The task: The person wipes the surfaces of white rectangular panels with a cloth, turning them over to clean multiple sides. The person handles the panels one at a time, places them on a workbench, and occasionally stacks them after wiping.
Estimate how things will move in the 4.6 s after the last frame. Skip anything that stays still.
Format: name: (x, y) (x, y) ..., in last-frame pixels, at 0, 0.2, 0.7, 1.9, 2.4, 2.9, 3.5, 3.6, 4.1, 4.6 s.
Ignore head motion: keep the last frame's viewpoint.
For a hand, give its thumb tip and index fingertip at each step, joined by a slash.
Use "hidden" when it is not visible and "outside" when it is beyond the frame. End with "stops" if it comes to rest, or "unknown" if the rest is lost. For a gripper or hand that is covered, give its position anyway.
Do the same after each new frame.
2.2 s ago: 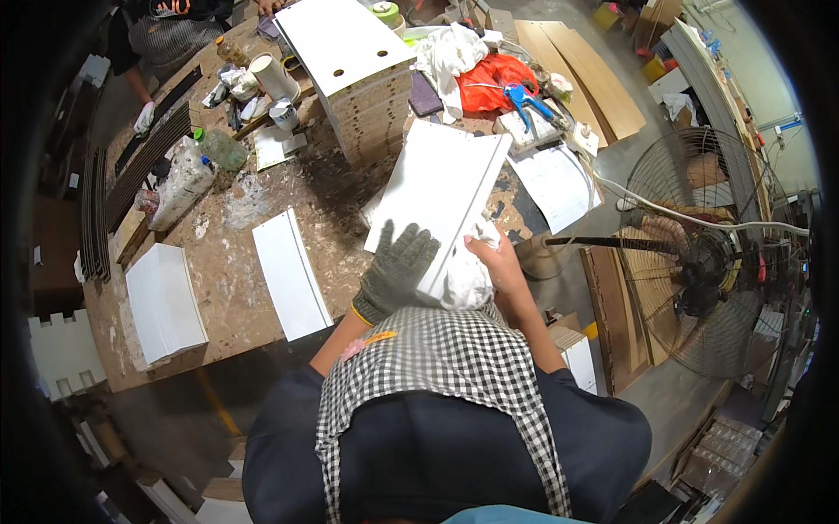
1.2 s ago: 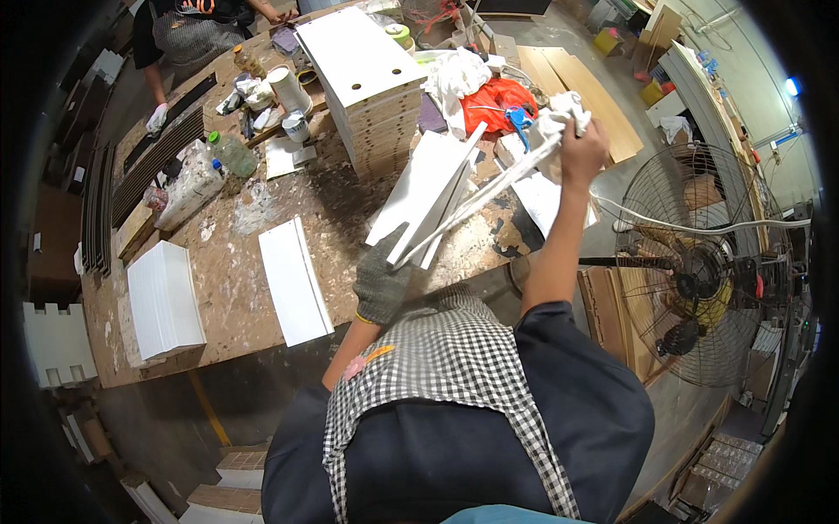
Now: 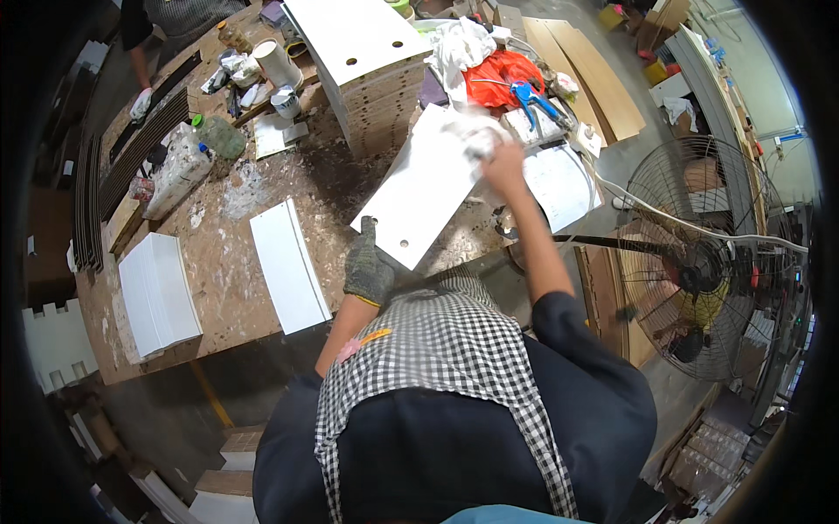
white wiping cloth: (480, 136) (517, 141) (387, 258) (470, 231) (470, 231) (470, 231) (486, 192) (490, 194) (455, 201) (501, 145)
white panel with holes: (426, 190) (426, 190) (425, 191) (417, 150) (407, 21) (355, 23) stops
white panel with holes: (430, 118) (430, 118) (430, 118) (430, 118) (430, 118) (430, 118) (415, 163) (419, 165) (428, 195) (430, 195)
left hand: (369, 222)/(381, 214) (365, 218)/(377, 212) (363, 213)/(386, 208) (377, 254)/(380, 237) (370, 236)/(349, 222) (402, 248)/(403, 242) (383, 204)/(367, 200) (380, 196)/(377, 198) (380, 225)/(381, 216) (385, 226)/(388, 224)
right hand: (443, 178)/(438, 155) (515, 125)/(517, 123) (422, 287)/(391, 267) (515, 183)/(498, 163) (438, 10)/(436, 10) (450, 11)/outside (482, 200)/(499, 179) (485, 202)/(497, 178) (462, 207)/(456, 179) (502, 124)/(505, 123)

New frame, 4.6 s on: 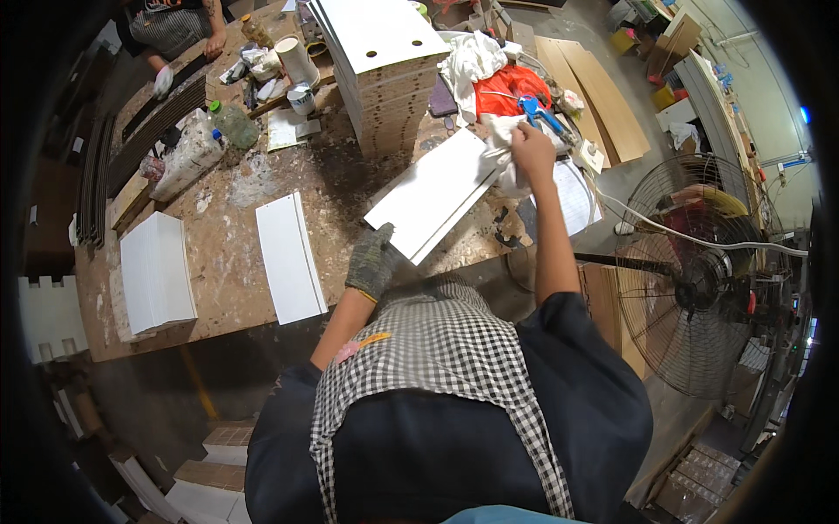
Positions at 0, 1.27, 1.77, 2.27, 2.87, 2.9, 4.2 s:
white wiping cloth: (506, 151) (470, 155) (400, 192) (502, 185) (508, 166) (506, 172) (496, 189)
white panel with holes: (435, 195) (429, 216) (443, 199) (428, 195) (426, 182) (421, 182) (362, 12)
left hand: (388, 226)/(391, 225) (429, 275)/(421, 248) (389, 240)/(397, 232) (394, 227)/(395, 222) (391, 242)/(384, 238) (389, 240)/(384, 238) (327, 299)/(275, 281)
right hand: (508, 135)/(512, 134) (476, 158)/(479, 160) (408, 222)/(412, 191) (511, 191)/(514, 165) (506, 136)/(514, 139) (504, 155)/(515, 156) (427, 59)/(434, 20)

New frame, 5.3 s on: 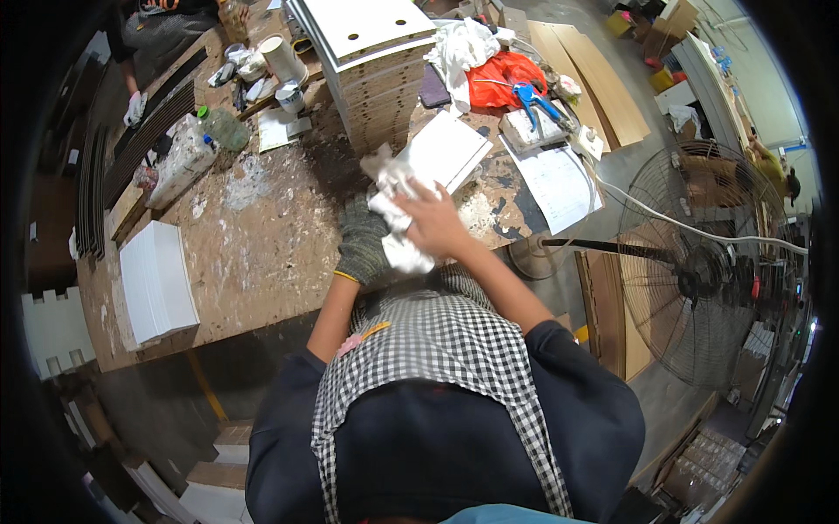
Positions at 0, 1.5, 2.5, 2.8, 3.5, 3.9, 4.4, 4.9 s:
white wiping cloth: (399, 210) (359, 258) (447, 124) (432, 125) (526, 147) (394, 189) (427, 173) (427, 173)
white panel with holes: (435, 170) (439, 167) (417, 189) (409, 197) (409, 181) (418, 186) (375, 203) (438, 14)
left hand: (399, 231)/(380, 194) (390, 241)/(377, 222) (411, 266)/(419, 244) (360, 249)/(365, 233) (365, 215)/(370, 215) (385, 251)/(382, 227) (314, 228)/(319, 227) (355, 172)/(349, 134)
right hand: (400, 222)/(394, 189) (374, 249)/(370, 216) (464, 122)/(465, 115) (449, 120)/(459, 106) (571, 184)/(574, 150) (415, 182)/(419, 154) (463, 231)/(463, 222) (506, 52)/(488, 54)

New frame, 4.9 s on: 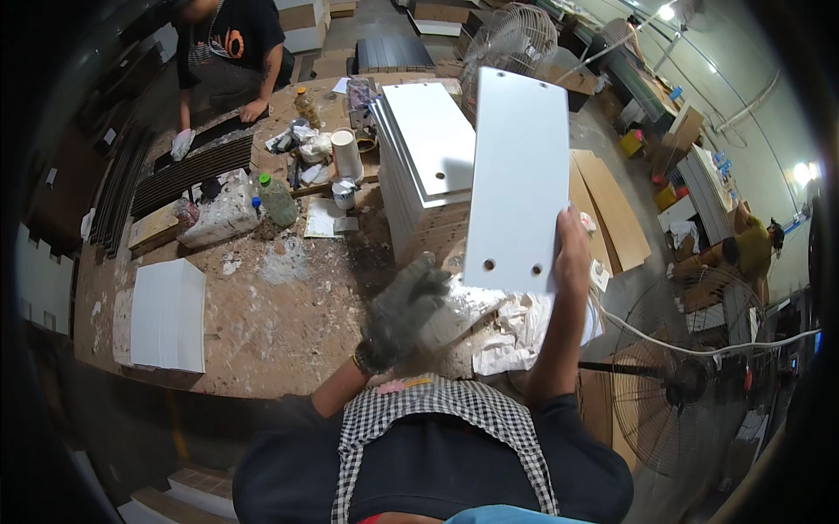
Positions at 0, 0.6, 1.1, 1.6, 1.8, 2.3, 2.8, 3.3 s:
white panel with holes: (519, 178) (467, 140) (451, 133) (446, 135) (440, 133) (432, 138) (430, 155) (429, 168)
stack of white panels: (426, 203) (426, 203) (426, 203) (422, 188) (416, 183) (417, 183) (423, 189) (425, 203)
left hand: (424, 296)/(422, 260) (384, 102)/(377, 92) (407, 87)/(400, 90) (436, 197)/(421, 164) (429, 162)/(433, 170) (409, 159)/(425, 166) (381, 187)/(401, 189) (391, 225)/(406, 217)
right hand: (557, 212)/(540, 208) (546, 176)/(532, 163) (521, 176)/(502, 164) (497, 139)/(473, 156) (493, 141)/(473, 155) (482, 149)/(458, 158) (484, 179)/(461, 178) (482, 190)/(452, 189)

